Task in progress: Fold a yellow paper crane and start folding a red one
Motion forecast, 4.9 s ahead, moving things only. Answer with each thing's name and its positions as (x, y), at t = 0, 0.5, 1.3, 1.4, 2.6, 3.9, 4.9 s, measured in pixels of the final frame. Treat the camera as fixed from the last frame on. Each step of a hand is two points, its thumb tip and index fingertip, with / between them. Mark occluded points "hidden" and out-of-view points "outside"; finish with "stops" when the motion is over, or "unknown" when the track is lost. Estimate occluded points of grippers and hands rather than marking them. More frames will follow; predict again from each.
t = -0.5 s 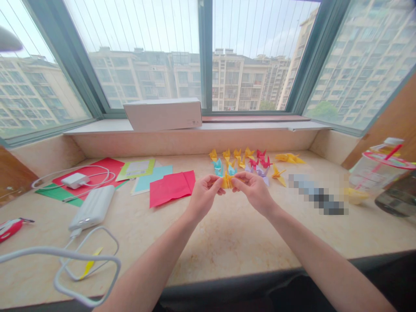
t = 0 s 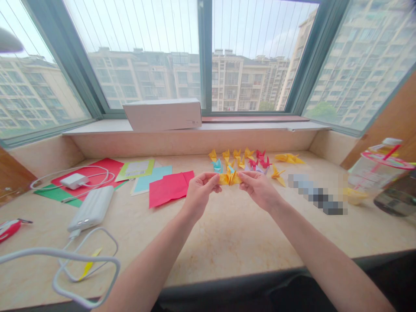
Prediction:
yellow paper crane: (229, 179) (230, 178) (230, 186) (229, 186) (228, 180) (239, 182) (238, 183)
left hand: (221, 176)/(220, 177) (222, 176)/(219, 175) (229, 186)/(230, 181) (227, 184)/(229, 185) (226, 184)/(227, 184) (233, 188)/(236, 197) (236, 189)/(237, 196)
right hand: (239, 175)/(235, 176) (239, 173)/(237, 172) (231, 183)/(230, 184) (231, 184)/(230, 184) (235, 182)/(233, 181) (244, 169)/(238, 176) (241, 170)/(238, 177)

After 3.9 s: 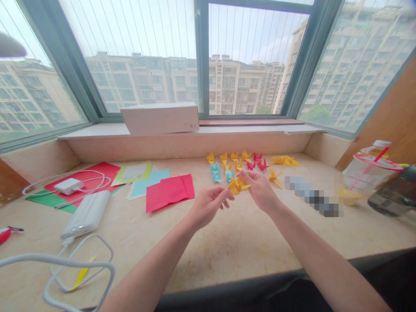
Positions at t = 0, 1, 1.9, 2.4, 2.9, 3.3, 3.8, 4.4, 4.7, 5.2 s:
yellow paper crane: (237, 185) (235, 186) (232, 178) (226, 178) (227, 178) (227, 179) (228, 182) (233, 184) (231, 186) (225, 185)
left hand: (231, 191)/(233, 200) (233, 193)/(234, 199) (229, 189)/(230, 193) (226, 185)/(227, 187) (221, 182)/(225, 186) (221, 184)/(217, 181) (227, 190)/(217, 184) (231, 193)/(219, 184) (232, 194)/(222, 177) (226, 186)/(222, 185)
right hand: (241, 172)/(235, 179) (237, 173)/(235, 180) (240, 171)/(235, 172) (231, 184)/(228, 181) (232, 182)/(230, 180) (231, 183)/(229, 180) (233, 179)/(232, 168) (240, 174)/(240, 177) (236, 178)/(238, 172) (231, 184)/(230, 184)

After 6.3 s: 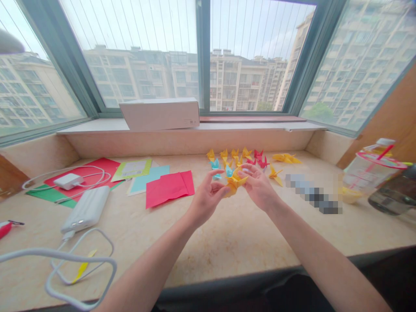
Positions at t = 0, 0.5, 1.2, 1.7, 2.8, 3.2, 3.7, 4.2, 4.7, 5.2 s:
yellow paper crane: (234, 182) (232, 181) (229, 182) (225, 191) (238, 193) (231, 199) stops
left hand: (230, 189)/(225, 173) (229, 187)/(223, 171) (225, 184)/(222, 175) (213, 183)/(217, 179) (215, 187)/(219, 187) (227, 193)/(226, 188) (228, 202)/(230, 196) stops
right hand: (239, 173)/(242, 168) (238, 173)/(239, 170) (233, 176)/(233, 178) (231, 186)/(227, 186) (241, 187)/(236, 184) (233, 190)/(229, 187) (238, 175)/(234, 173) (238, 170)/(234, 170) (240, 170)/(235, 168) (242, 171)/(236, 168)

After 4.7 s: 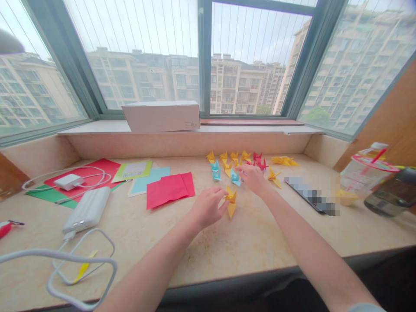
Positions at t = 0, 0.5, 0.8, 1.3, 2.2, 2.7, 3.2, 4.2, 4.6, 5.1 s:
yellow paper crane: (231, 200) (231, 200) (232, 201) (227, 198) (225, 196) (223, 203) stops
red paper sheet: (167, 191) (167, 191) (167, 191) (167, 191) (167, 191) (167, 191) (167, 189) (221, 266) (228, 184) (220, 191)
left hand: (227, 202)/(229, 198) (227, 202)/(229, 198) (227, 199)/(228, 195) (220, 195)/(222, 198) (216, 193)/(217, 190) (207, 182)/(208, 181) (170, 202)/(170, 201) (210, 304)/(226, 282) (205, 185)/(204, 173) (200, 179)/(212, 190)
right hand: (239, 172)/(235, 170) (242, 173)/(236, 170) (241, 173)/(236, 170) (244, 174)/(239, 171) (249, 173)/(243, 171) (252, 170)/(245, 168) (251, 170)/(245, 168) unknown

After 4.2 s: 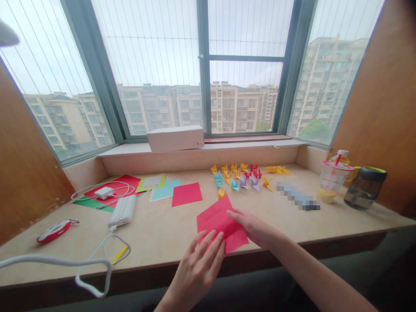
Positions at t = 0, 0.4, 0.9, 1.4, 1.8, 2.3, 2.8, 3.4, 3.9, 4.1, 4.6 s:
red paper sheet: (222, 225) (226, 181) (222, 189) (222, 190) (222, 191) (226, 198) (223, 194) (222, 194) (223, 190) (221, 183) (224, 191)
left hand: (217, 256)/(227, 244) (211, 184)/(210, 177) (207, 182)/(216, 191) (216, 187)/(219, 189) (218, 189)/(221, 190) (226, 197)/(229, 200) (220, 187)/(223, 191) (221, 191)/(224, 195) (221, 191)/(225, 197) (216, 185)/(221, 187) (220, 195)/(221, 188)

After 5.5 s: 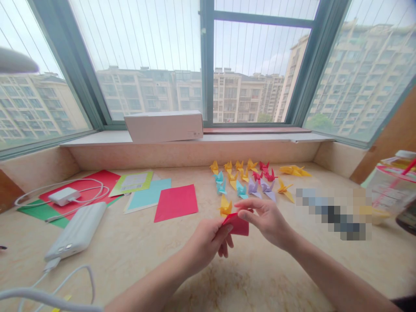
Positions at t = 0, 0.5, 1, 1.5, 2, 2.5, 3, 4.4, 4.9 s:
red paper sheet: (237, 224) (241, 223) (241, 224) (244, 222) (241, 222) (243, 225) (227, 199) (240, 229) (243, 228)
left hand: (235, 225)/(233, 245) (238, 230)/(239, 244) (237, 225)/(240, 243) (232, 218)/(231, 232) (233, 222)/(231, 239) (235, 224)/(234, 244) (222, 207)/(221, 200) (232, 218)/(229, 233) (230, 224)/(232, 209)
right hand: (238, 212)/(236, 210) (240, 208)/(239, 211) (241, 207)/(239, 210) (244, 205)/(244, 209) (243, 208)/(242, 211) (245, 208)/(242, 212) (243, 213)/(239, 202) (238, 211)/(235, 216) (240, 206)/(238, 214)

